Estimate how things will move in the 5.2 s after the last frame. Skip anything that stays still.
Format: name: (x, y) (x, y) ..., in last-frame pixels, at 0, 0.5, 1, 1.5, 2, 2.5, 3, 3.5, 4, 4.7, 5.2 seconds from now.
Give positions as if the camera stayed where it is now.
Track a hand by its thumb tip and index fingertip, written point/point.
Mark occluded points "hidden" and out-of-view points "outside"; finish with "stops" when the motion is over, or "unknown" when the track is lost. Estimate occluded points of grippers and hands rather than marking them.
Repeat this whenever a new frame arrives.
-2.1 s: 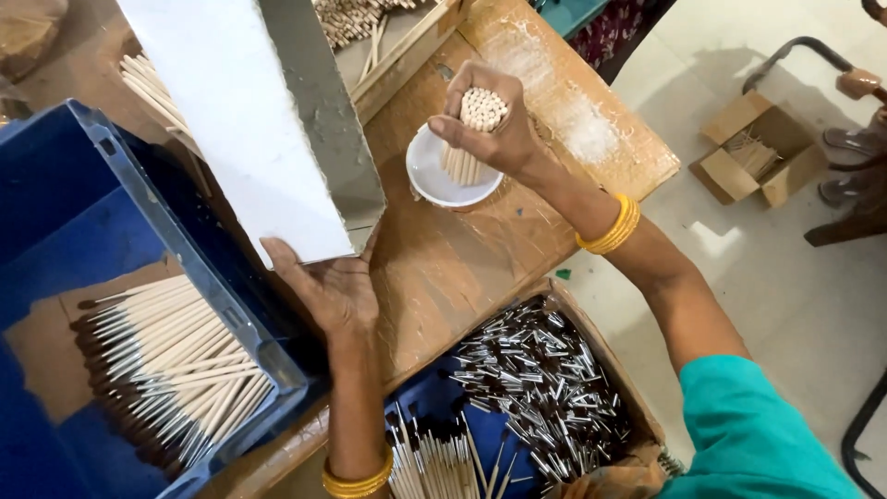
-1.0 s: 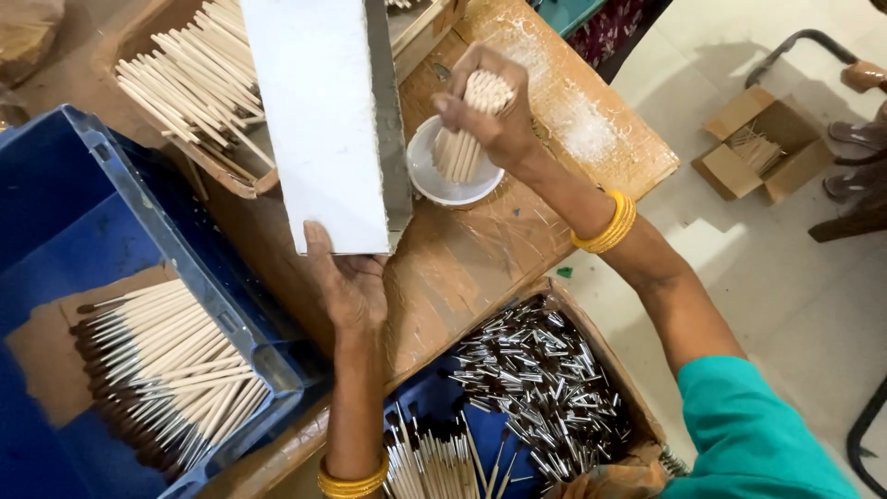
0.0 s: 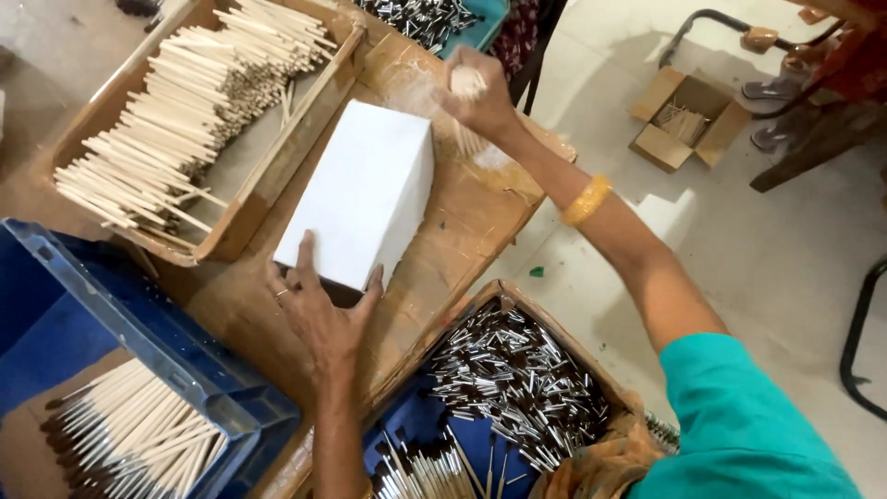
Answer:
white cardboard box: (356, 198) (355, 192) (354, 196) (328, 209) (328, 209) (328, 209) (328, 209) hidden hidden hidden hidden
bundle of wooden brush handles: (468, 104) (484, 98) (501, 110) (566, 209) (477, 460) (452, 487) (529, 493) (425, 489) (428, 493) (452, 480) (413, 498)
left hand: (383, 278)/(307, 233) (380, 273)/(302, 229) (377, 274)/(301, 230) (422, 321)/(376, 300) (458, 463)/(489, 449) (455, 468)/(431, 457) outside/(562, 490) (452, 480)/(419, 464) (462, 480)/(445, 466) (473, 479)/(457, 471) (446, 490)/(430, 477)
right hand: (434, 90)/(450, 87) (454, 83)/(472, 78) (472, 86)/(491, 84) (588, 162)/(596, 162) outside (493, 433)/(466, 443) outside (436, 389)/(433, 373) (448, 396)/(437, 384) (454, 425)/(454, 426) (434, 397)/(420, 390)

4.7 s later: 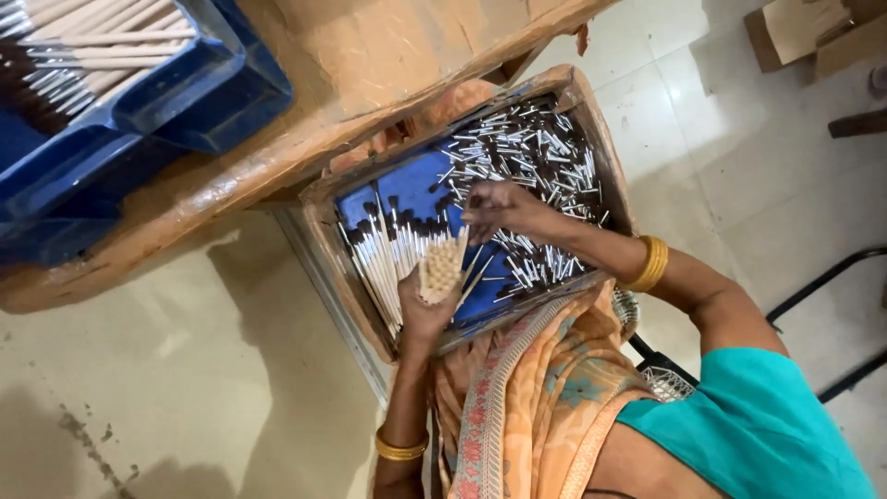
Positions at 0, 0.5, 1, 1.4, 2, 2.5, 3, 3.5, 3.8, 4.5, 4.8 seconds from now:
bundle of wooden brush handles: (439, 272) (396, 273) (423, 268) (411, 276) (413, 268) (413, 280) (403, 275) (443, 282) (418, 284) (411, 273) (428, 272)
left hand: (459, 278)/(447, 267) (430, 276)/(418, 264) (457, 276)/(451, 262) (438, 285)/(427, 277) (449, 268)/(446, 256) (441, 285)/(430, 278) (437, 275)/(434, 266) (457, 276)/(448, 265) (446, 292)/(434, 281) (444, 270)/(443, 258) (458, 267)/(448, 260)
right hand: (466, 216)/(464, 219) (454, 187)/(444, 174) (466, 209)/(463, 209) (458, 185)/(452, 173) (463, 198)/(459, 206) (449, 195)/(450, 182) (447, 200)/(443, 204) (458, 221)/(461, 229) (454, 190)/(454, 177) (459, 192)/(454, 198) (465, 208)/(466, 215)

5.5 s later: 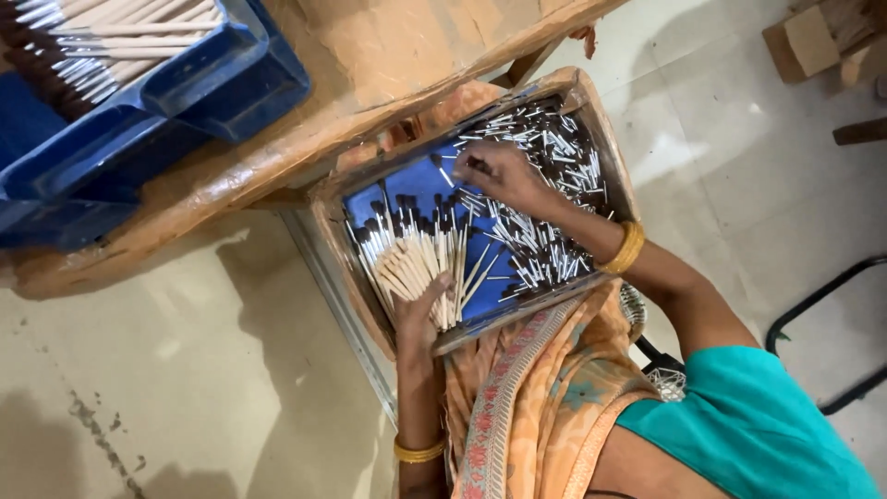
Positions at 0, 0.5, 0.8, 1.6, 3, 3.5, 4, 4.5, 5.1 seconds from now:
bundle of wooden brush handles: (409, 273) (422, 268) (426, 282) (409, 278) (404, 282) (446, 292) (393, 289) (391, 289) (429, 286)
left hand: (448, 279)/(418, 265) (457, 269)/(445, 255) (446, 288)/(433, 273) (444, 275)/(436, 263) (437, 282)/(436, 270) (451, 289)/(436, 274) (427, 290)/(417, 281) (421, 284)/(417, 274) (438, 287)/(431, 273)
right hand: (459, 171)/(460, 169) (464, 216)/(463, 222) (449, 199)/(451, 193) (448, 220)/(448, 224) (458, 206)/(452, 211) (445, 222)/(449, 227) (445, 173)/(430, 162) (424, 201)/(428, 196) (439, 225)/(440, 229)

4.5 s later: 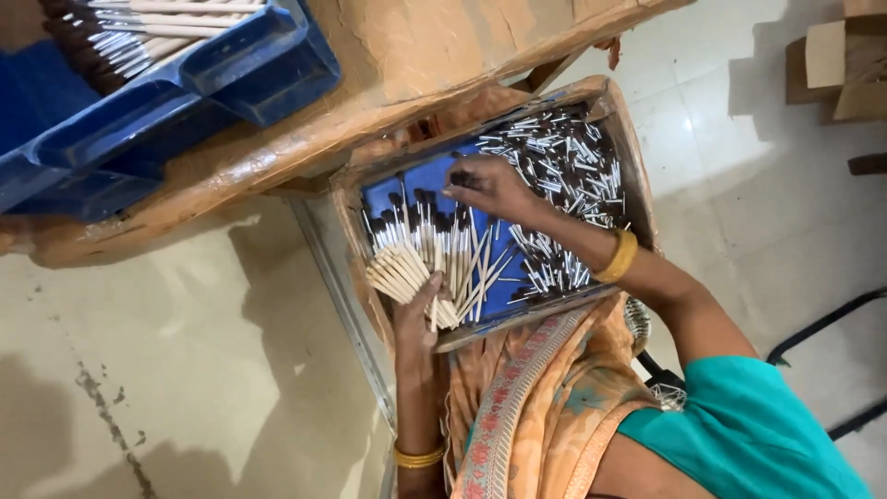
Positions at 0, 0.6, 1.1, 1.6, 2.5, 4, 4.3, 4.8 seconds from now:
bundle of wooden brush handles: (406, 280) (444, 279) (413, 265) (421, 269) (412, 277) (427, 276) (422, 256) (451, 270)
left hand: (438, 277)/(433, 267) (453, 281)/(446, 266) (445, 275)/(439, 267) (453, 270)/(453, 257) (446, 278)/(435, 266) (460, 282)/(431, 279) (449, 255)/(451, 245) (464, 267)/(450, 252)
right hand: (446, 193)/(450, 188) (460, 219)/(460, 222) (479, 176)/(475, 165) (474, 210)/(467, 212) (481, 196)/(474, 174) (493, 183)/(494, 168) (489, 186)/(479, 191) (480, 210)/(481, 217)

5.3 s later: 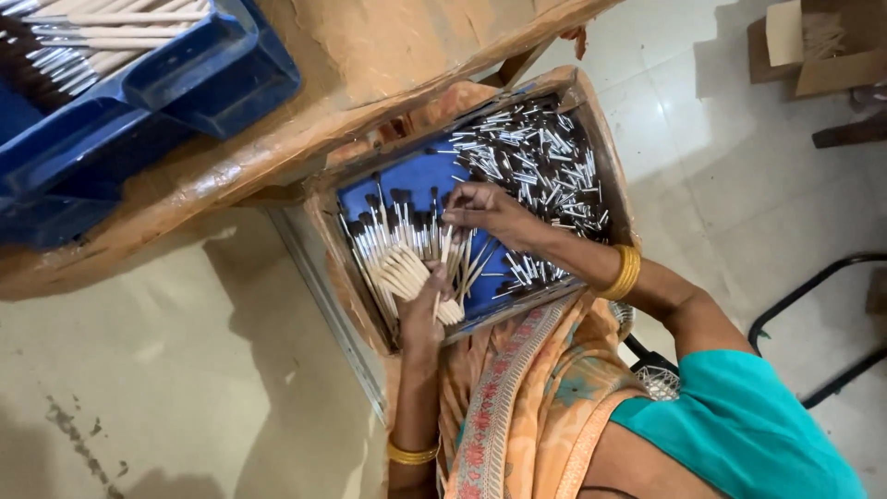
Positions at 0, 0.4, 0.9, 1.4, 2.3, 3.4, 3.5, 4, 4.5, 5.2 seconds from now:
bundle of wooden brush handles: (413, 281) (408, 288) (449, 266) (408, 271) (461, 257) (410, 268) (418, 272) (395, 279) (405, 270) (380, 278)
left hand: (443, 274)/(441, 264) (430, 287)/(420, 275) (456, 282)/(440, 262) (438, 268)/(434, 259) (466, 273)/(457, 250) (442, 266)/(443, 255) (450, 265)/(447, 257) (422, 279)/(417, 273) (434, 264)/(437, 253) (412, 270)/(409, 263)
right hand: (451, 216)/(449, 217) (432, 183)/(437, 170) (451, 162)/(440, 147) (455, 190)/(450, 193) (499, 217)/(469, 208) (462, 212)/(460, 217) (458, 216)/(457, 221) (456, 168)/(446, 160) (452, 207)/(448, 212) (429, 162)/(416, 154)

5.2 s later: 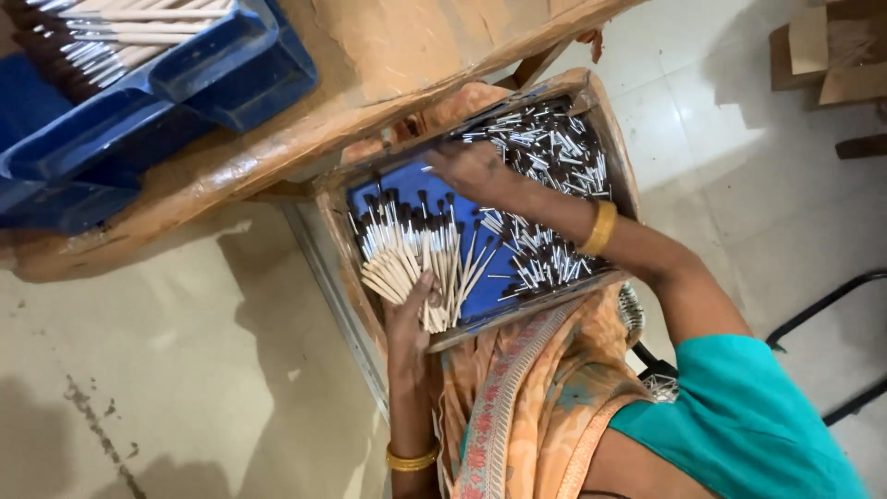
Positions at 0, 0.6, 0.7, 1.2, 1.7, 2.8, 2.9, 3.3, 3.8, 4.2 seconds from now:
bundle of wooden brush handles: (398, 281) (411, 278) (410, 282) (436, 288) (413, 292) (450, 286) (443, 295) (420, 292) (422, 285) (419, 283)
left hand: (429, 275)/(426, 267) (442, 274)/(446, 260) (446, 274)/(448, 259) (460, 274)/(452, 265) (433, 292)/(426, 277) (447, 291)/(439, 265) (444, 296)/(432, 273) (445, 293)/(443, 289) (446, 279)/(449, 266) (449, 279)/(446, 269)
right hand: (447, 168)/(434, 159) (464, 208)/(458, 211) (464, 210)/(460, 212) (468, 219)/(467, 222) (454, 184)/(467, 179) (453, 227)/(453, 227) (448, 217)/(460, 211) (469, 180)/(459, 166) (476, 214)/(470, 211) (465, 234)/(464, 232)

